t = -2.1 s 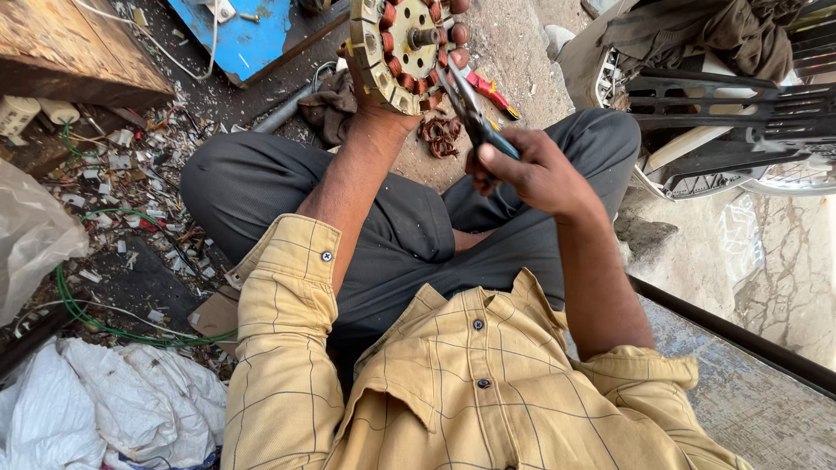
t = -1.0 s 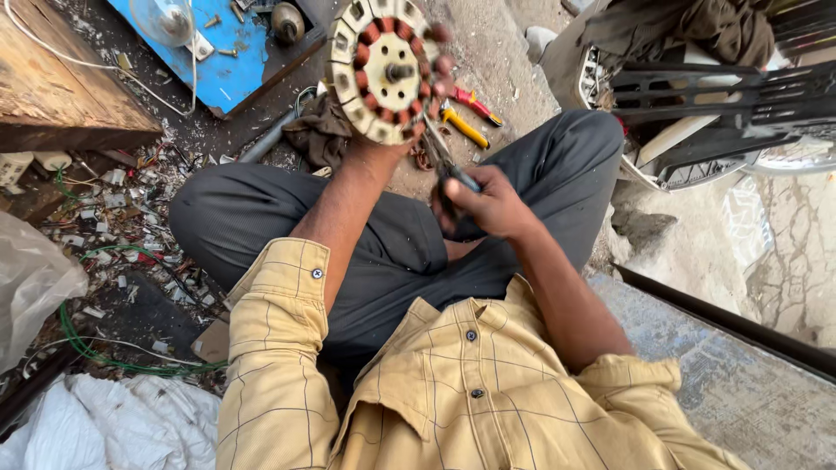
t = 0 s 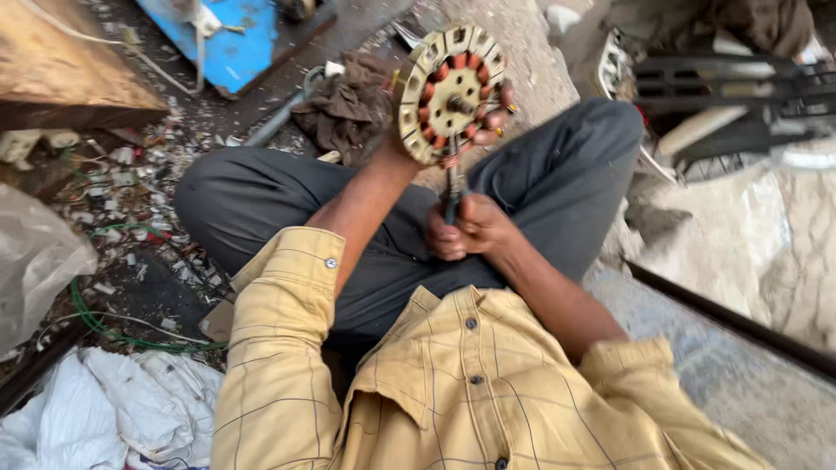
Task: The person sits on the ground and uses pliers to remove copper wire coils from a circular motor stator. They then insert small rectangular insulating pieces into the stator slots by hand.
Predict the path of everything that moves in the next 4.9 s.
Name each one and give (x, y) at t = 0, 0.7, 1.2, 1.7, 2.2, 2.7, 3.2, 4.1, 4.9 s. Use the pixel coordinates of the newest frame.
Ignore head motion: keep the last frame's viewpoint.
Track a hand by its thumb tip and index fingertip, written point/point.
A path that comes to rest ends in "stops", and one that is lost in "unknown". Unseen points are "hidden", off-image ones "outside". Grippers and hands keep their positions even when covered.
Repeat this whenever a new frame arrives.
round motor stator with shaft: (449, 97) (351, 74) (382, 71) (414, 69) (447, 64) (397, 40) (452, 84) (373, 26) (390, 56)
dark blue-handled pliers: (452, 189) (374, 161) (395, 135) (443, 161) (446, 145) (476, 121) (479, 116) (462, 139) (441, 163)
left hand: (427, 57)/(506, 67) (331, 29)/(368, 8) (383, 41)/(367, 13) (387, 47)/(440, 46) (451, 40)/outside outside (437, 47)/(459, 28) outside (364, 22)/outside
right hand: (473, 198)/(459, 233) (360, 181)/(355, 207) (372, 141)/(376, 163) (459, 170)/(440, 208) (429, 152)/(439, 163) (477, 136)/(494, 134) (491, 133)/(502, 111) (472, 169)/(463, 171) (460, 157)/(453, 204)

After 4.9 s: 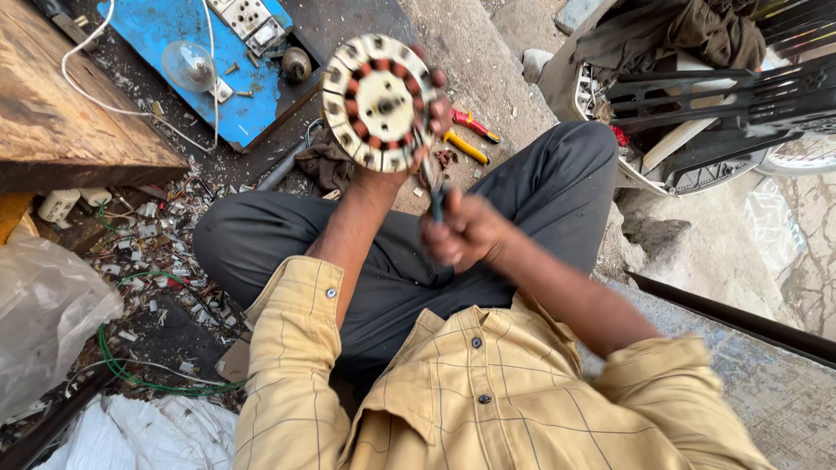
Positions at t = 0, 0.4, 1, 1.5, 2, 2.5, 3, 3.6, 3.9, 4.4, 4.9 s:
round motor stator with shaft: (380, 103) (416, 108) (388, 95) (350, 88) (317, 111) (335, 121) (385, 126) (368, 102) (407, 129) (372, 93) (382, 94)
dark blue-handled pliers: (435, 193) (454, 176) (489, 165) (441, 178) (414, 176) (395, 173) (413, 171) (441, 168) (440, 192) (460, 173) (470, 163)
copper wire coil: hidden hidden hidden hidden hidden hidden hidden (397, 138) (427, 170) (427, 176) hidden
left hand: (355, 77)/(414, 50) (406, 80)/(396, 65) (374, 69)/(366, 51) (312, 59)/(366, 28) (311, 70)/(349, 56) (321, 89)/(318, 67) (372, 91)/(394, 92) (341, 75)/(400, 50) (371, 90)/(443, 88) (350, 59)/(342, 52) (358, 66)/(414, 51)
right hand: (453, 186)/(450, 229) (458, 190)/(462, 188) (498, 191)/(505, 187) (455, 200)/(442, 216) (390, 216)/(381, 246) (411, 199)/(414, 194) (454, 186)/(460, 180) (447, 192)/(447, 198) (448, 198)/(445, 220) (477, 180)/(484, 182) (478, 187)/(478, 190)

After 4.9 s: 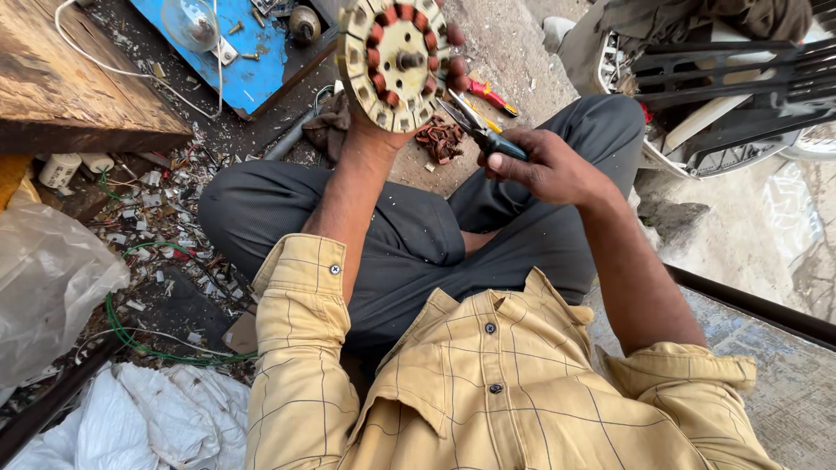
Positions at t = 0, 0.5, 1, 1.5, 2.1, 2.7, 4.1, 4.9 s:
round motor stator with shaft: (395, 60) (403, 61) (424, 104) (452, 87) (364, 47) (411, 72) (402, 69) (375, 68)
dark blue-handled pliers: (485, 137) (485, 136) (471, 171) (477, 152) (505, 142) (456, 122) (458, 140) (471, 142)
left hand: (370, 29)/(431, 13) (378, 32)/(439, 16) (402, 64)/(480, 69) (433, 57)/(434, 12) (331, 25)/(371, 17) (383, 38)/(435, 23) (377, 43)/(433, 20) (362, 29)/(350, 15)
right hand: (492, 163)/(492, 166) (488, 158)/(489, 162) (493, 176)/(470, 202) (468, 166)/(473, 160) (518, 153)/(524, 152) (460, 153)/(460, 153) (468, 161)/(461, 172) (477, 155)/(486, 149)

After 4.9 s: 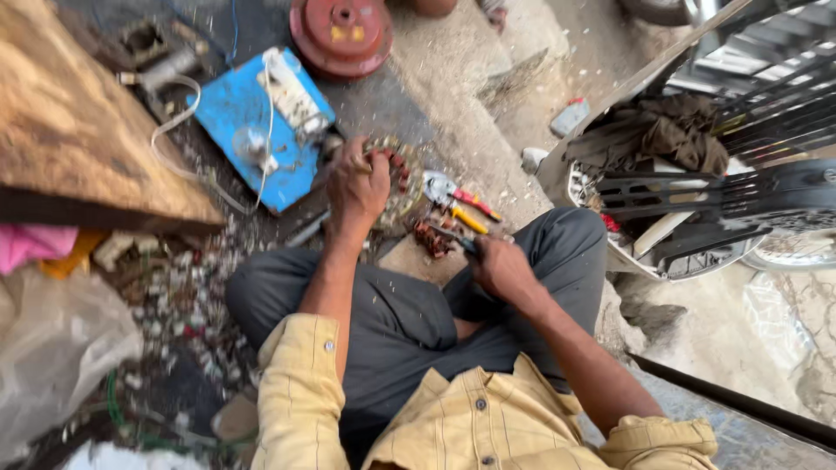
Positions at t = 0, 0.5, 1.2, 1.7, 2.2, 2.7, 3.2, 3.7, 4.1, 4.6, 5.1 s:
round motor stator with shaft: (384, 180) (396, 171) (436, 198) (411, 176) (400, 172) (413, 200) (394, 185) (387, 168) (408, 182) (409, 184) (396, 184)
dark blue-handled pliers: (464, 243) (481, 233) (451, 247) (475, 240) (473, 228) (439, 254) (474, 249) (483, 235) (466, 219) (480, 233) (459, 233)
left hand: (375, 152)/(367, 142) (387, 150)/(422, 147) (417, 167)/(457, 170) (401, 150)/(407, 137) (390, 148)/(425, 141) (407, 170)/(451, 173) (399, 155)/(394, 155) (382, 146)/(411, 146) (403, 158)/(440, 158) stops
right hand: (470, 254)/(477, 249) (486, 256)/(495, 253) (453, 262)/(458, 287) (488, 254)/(492, 248) (480, 248)/(481, 252) (453, 268)/(444, 296) (483, 258)/(489, 252) (488, 256)/(493, 263) (467, 243)/(463, 251) (487, 252)/(493, 249) (469, 239)/(462, 259)

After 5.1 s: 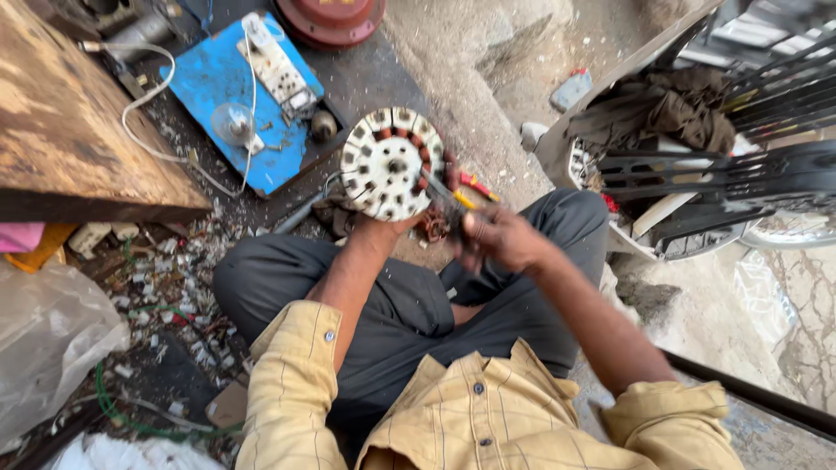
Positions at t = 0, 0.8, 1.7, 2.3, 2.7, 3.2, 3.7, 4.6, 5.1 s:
round motor stator with shaft: (391, 163) (424, 165) (393, 151) (417, 185) (408, 167) (386, 150) (417, 181) (388, 152) (418, 176)
dark blue-handled pliers: (456, 215) (453, 220) (474, 218) (451, 243) (470, 237) (487, 227) (461, 241) (465, 233) (437, 234)
copper wire coil: hidden hidden (417, 181) (438, 223) (425, 215) hidden hidden hidden hidden
left hand: (396, 140)/(435, 138) (410, 139)/(400, 112) (384, 131)/(422, 117) (395, 151)/(458, 150) (404, 138)/(388, 122) (390, 130)/(415, 128) (424, 166)/(466, 169) (377, 137)/(414, 123) (421, 152)/(465, 160)
right hand: (467, 221)/(459, 241) (454, 233)/(460, 229) (481, 239)/(478, 239) (457, 258)/(454, 275) (480, 251)/(487, 244) (490, 247)/(498, 243) (479, 246)/(467, 267) (467, 255)/(459, 252) (453, 242)/(451, 272)

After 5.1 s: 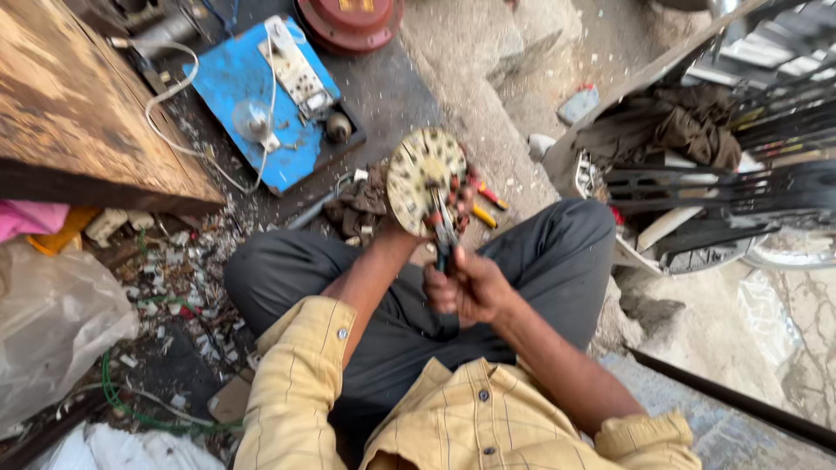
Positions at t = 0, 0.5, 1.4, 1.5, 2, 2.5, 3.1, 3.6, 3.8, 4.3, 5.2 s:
round motor stator with shaft: (427, 181) (399, 166) (400, 150) (400, 152) (401, 153) (399, 154) (430, 189) (455, 174) (430, 170) (397, 150) (448, 189)
dark blue-handled pliers: (444, 238) (457, 232) (484, 239) (483, 239) (486, 243) (497, 241) (465, 252) (470, 246) (486, 249) (498, 233) (466, 239)
copper wire coil: hidden hidden hidden hidden hidden hidden hidden hidden hidden (425, 171) (460, 217)
left hand: (431, 158)/(474, 167) (408, 138)/(403, 120) (386, 128)/(429, 124) (391, 131)/(432, 127) (388, 138)/(428, 131) (392, 137)/(430, 125) (424, 166)/(480, 171) (437, 153)/(440, 141) (425, 145)/(410, 131) (394, 136)/(429, 143) (447, 165)/(489, 184)
right hand: (460, 247)/(457, 276) (456, 244)/(460, 242) (497, 233)/(502, 237) (495, 241)/(502, 244) (502, 251)/(510, 250) (505, 263)/(502, 257) (483, 256)/(464, 286) (459, 254)/(462, 263) (487, 262)/(491, 259) (501, 253)/(511, 254) (487, 255)/(480, 277)

